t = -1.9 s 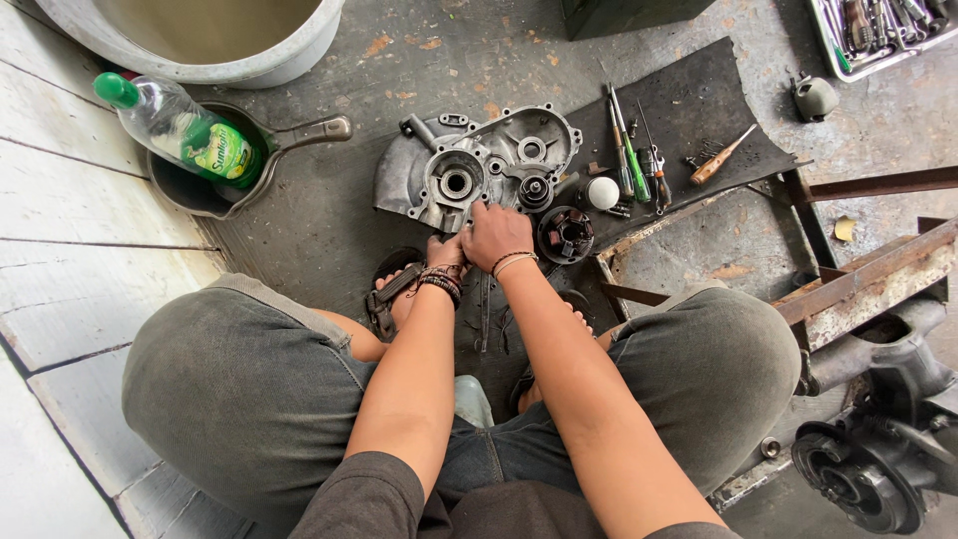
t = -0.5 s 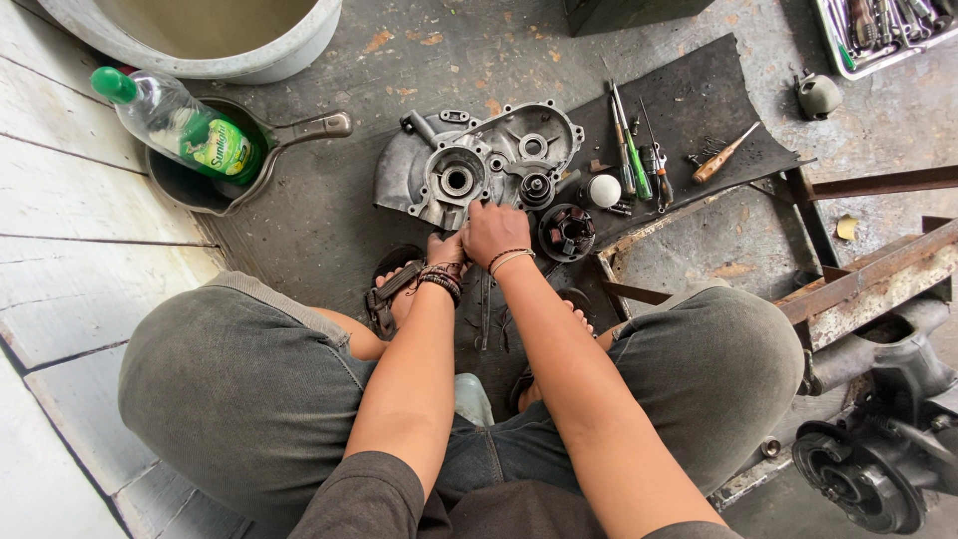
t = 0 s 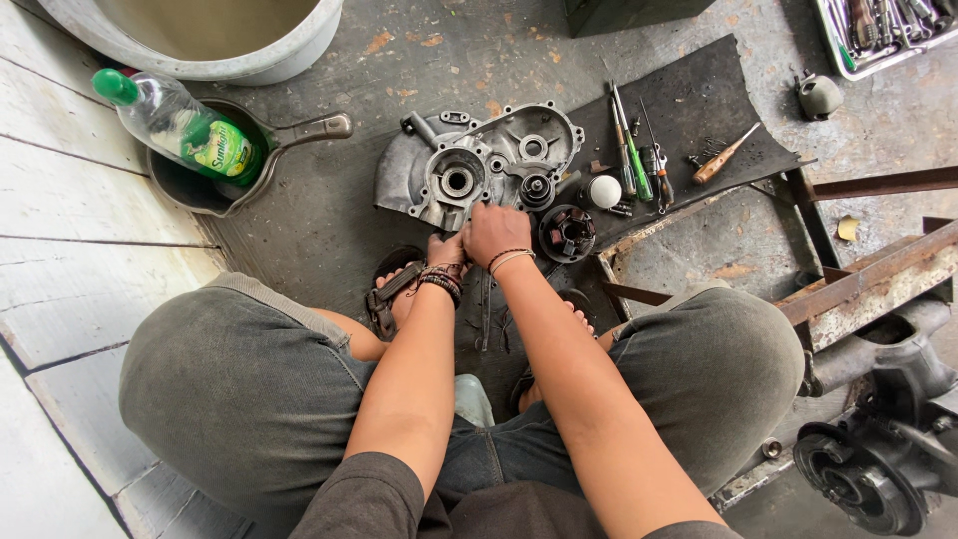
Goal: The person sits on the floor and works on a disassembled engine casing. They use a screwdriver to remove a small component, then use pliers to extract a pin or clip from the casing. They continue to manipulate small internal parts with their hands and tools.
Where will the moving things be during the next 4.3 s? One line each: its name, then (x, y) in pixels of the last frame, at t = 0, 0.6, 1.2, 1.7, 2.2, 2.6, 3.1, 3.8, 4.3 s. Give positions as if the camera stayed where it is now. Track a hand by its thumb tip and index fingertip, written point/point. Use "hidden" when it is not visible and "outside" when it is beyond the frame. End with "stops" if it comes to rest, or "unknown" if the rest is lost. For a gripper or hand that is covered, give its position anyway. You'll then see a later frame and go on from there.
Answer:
right hand: (466, 224)/(481, 223) (464, 222)/(484, 229) (466, 225)/(480, 222) (465, 227)/(480, 221) (464, 224)/(482, 222) (507, 216)/(505, 229) (512, 272)/(518, 275) (506, 278)/(509, 281) (503, 276)/(508, 279)

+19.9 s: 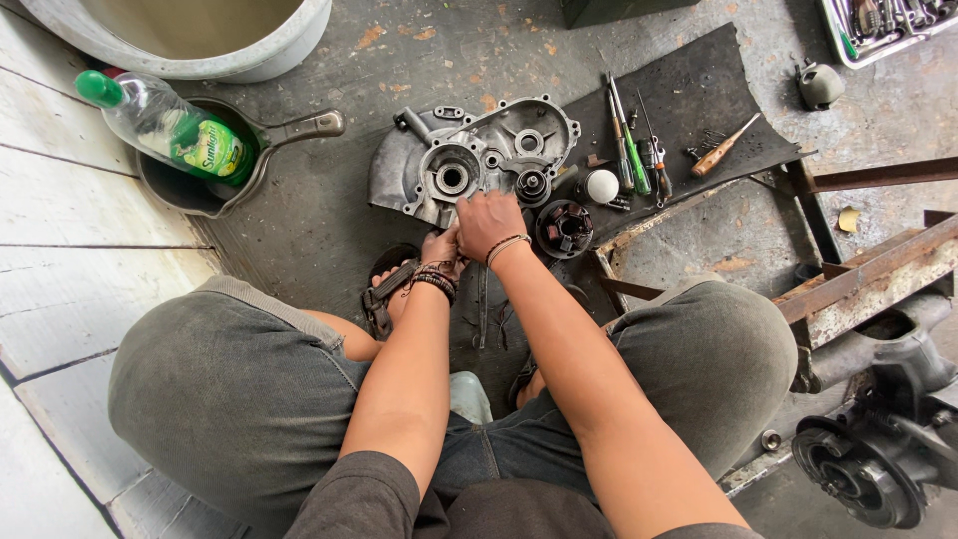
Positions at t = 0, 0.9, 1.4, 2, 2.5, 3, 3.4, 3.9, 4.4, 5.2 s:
small dark bolt with nut: (617, 207) hidden hidden hidden (623, 207) (557, 154) (535, 140) (546, 140) (544, 111) (549, 93)
left hand: (461, 215)/(446, 227) (463, 218)/(448, 230) (555, 228)/(550, 230) (544, 235)/(542, 240) (549, 233)/(545, 237) (530, 152)/(528, 159) (531, 138)/(536, 139) (536, 138)/(533, 139) (548, 117)/(523, 123) (541, 101)/(518, 135)
right hand: (461, 224)/(471, 213) (462, 205)/(486, 196) (628, 192)/(631, 202) (627, 207)/(640, 200) (626, 220)/(637, 216) (564, 155)/(566, 162) (543, 135)/(545, 124) (553, 110)/(542, 147) (545, 91)/(543, 142) (558, 75)/(570, 115)

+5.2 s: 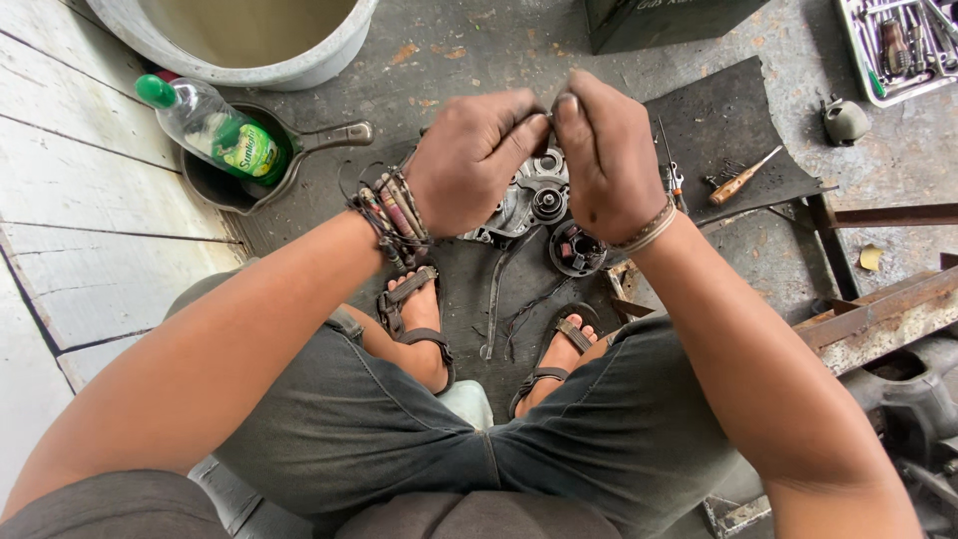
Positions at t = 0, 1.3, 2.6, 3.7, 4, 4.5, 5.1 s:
small dark bolt with nut: (548, 115) (525, 138) (528, 140) stops
left hand: (545, 122)/(522, 152) (530, 145)/(524, 141) (528, 143)/(517, 150) (534, 151)/(508, 160) (536, 152)/(516, 157) (534, 155)/(523, 154) (537, 146)/(530, 153)
right hand: (560, 99)/(573, 136) (543, 149)/(548, 134) (544, 147)/(546, 142) (542, 158)/(553, 129) (553, 137)/(552, 125) (551, 158)/(553, 123) (545, 146)/(546, 155)

